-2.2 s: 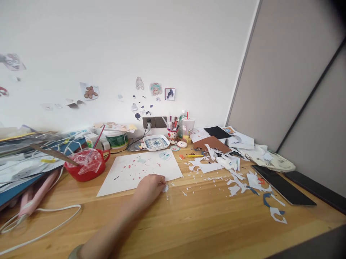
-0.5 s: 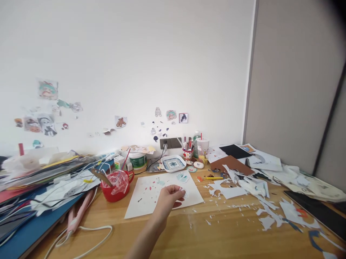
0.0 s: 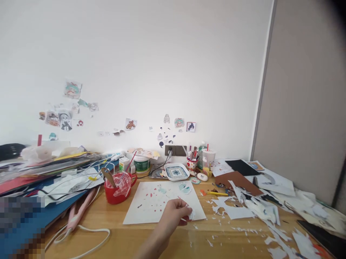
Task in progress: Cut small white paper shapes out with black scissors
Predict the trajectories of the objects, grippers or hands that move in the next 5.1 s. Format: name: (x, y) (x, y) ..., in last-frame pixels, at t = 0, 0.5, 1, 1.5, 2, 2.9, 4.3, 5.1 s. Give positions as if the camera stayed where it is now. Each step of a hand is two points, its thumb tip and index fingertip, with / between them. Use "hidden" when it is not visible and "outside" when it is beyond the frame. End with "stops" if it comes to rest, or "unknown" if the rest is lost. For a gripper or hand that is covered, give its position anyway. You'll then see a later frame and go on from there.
small white paper piece with red outline: (190, 212) (189, 206) (187, 201) (197, 209) (193, 206) (195, 204) (197, 212) (197, 212)
black-handled scissors: hidden (236, 205) (207, 206) (213, 207) (216, 215) (211, 227) stops
left hand: (195, 208)/(189, 210) (195, 206)/(189, 206) (192, 200)/(188, 202) (203, 214)/(196, 213) (196, 207)/(194, 209) stops

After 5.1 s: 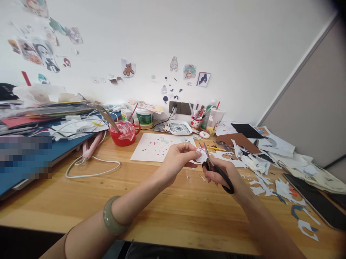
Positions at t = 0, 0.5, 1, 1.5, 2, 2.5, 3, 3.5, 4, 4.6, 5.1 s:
right hand: (203, 171)/(210, 176) (204, 171)/(207, 173) (205, 171)/(199, 166) (205, 172)/(202, 170) (204, 172)/(199, 166) (204, 173)/(198, 166) (204, 173)/(198, 166) (204, 172)/(199, 166) (205, 171)/(207, 174) (205, 170)/(210, 175) (206, 170)/(202, 166)

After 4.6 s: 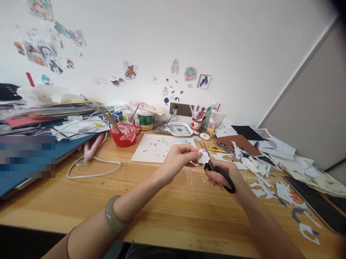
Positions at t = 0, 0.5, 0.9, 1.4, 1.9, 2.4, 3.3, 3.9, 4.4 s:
small white paper piece with red outline: (203, 156) (202, 156) (201, 156) (199, 155) (197, 153) (196, 153) (195, 149) (198, 152) (199, 155)
left hand: (203, 152)/(202, 157) (201, 151)/(200, 156) (201, 151)/(199, 155) (201, 150)/(197, 154) (198, 148)/(196, 152) (197, 147)/(195, 152) (201, 151)/(197, 155) (201, 151)/(198, 156) (204, 155)/(200, 160)
right hand: (206, 172)/(210, 177) (206, 171)/(202, 168) (206, 171)/(202, 168) (206, 173)/(202, 169) (205, 172)/(202, 169) (205, 172)/(202, 170) (204, 169)/(202, 170) (203, 173)/(201, 170) (203, 173)/(202, 175)

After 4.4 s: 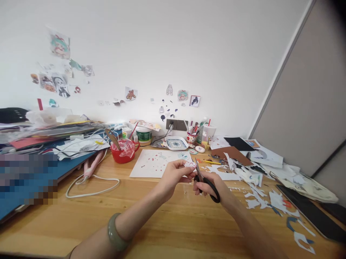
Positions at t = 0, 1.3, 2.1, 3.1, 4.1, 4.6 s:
small white paper piece with red outline: (191, 167) (191, 167) (192, 168) (192, 168) (193, 171) (197, 179)
black-handled scissors: (204, 181) (205, 181) (205, 180) (205, 180) (208, 173) (207, 174)
left hand: (195, 166)/(192, 171) (194, 165)/(190, 170) (195, 167)/(192, 171) (193, 165)/(190, 171) (194, 172)/(188, 171) (198, 179)/(194, 178)
right hand: (195, 183)/(195, 186) (197, 182)/(195, 182) (196, 181)/(195, 182) (196, 181)/(195, 180) (199, 174)/(198, 170) (198, 179)/(199, 171)

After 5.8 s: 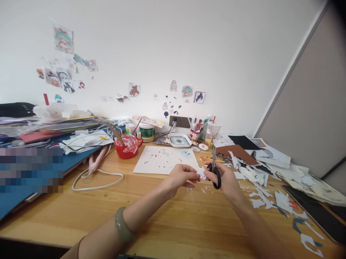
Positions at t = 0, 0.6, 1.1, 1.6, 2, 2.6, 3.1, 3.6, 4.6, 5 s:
small white paper piece with red outline: (202, 173) (202, 172) (195, 159) (195, 159) stops
black-handled scissors: (215, 169) (216, 169) (207, 179) stops
left hand: (202, 176)/(198, 176) (201, 173)/(199, 175) (193, 159)/(192, 161) (194, 162)/(192, 164) (195, 162)/(192, 165) (195, 162)/(193, 165) (195, 162)/(192, 166) (195, 163)/(192, 166) (194, 161)/(194, 163) (196, 162)/(195, 164)
right hand: (204, 171)/(205, 165) (206, 168)/(206, 163) (197, 178)/(194, 174) (197, 179)/(194, 177) (197, 179)/(194, 177) (197, 179)/(195, 178) (198, 178)/(195, 180) (198, 177)/(198, 182) (198, 181)/(194, 181) (197, 180)/(197, 183)

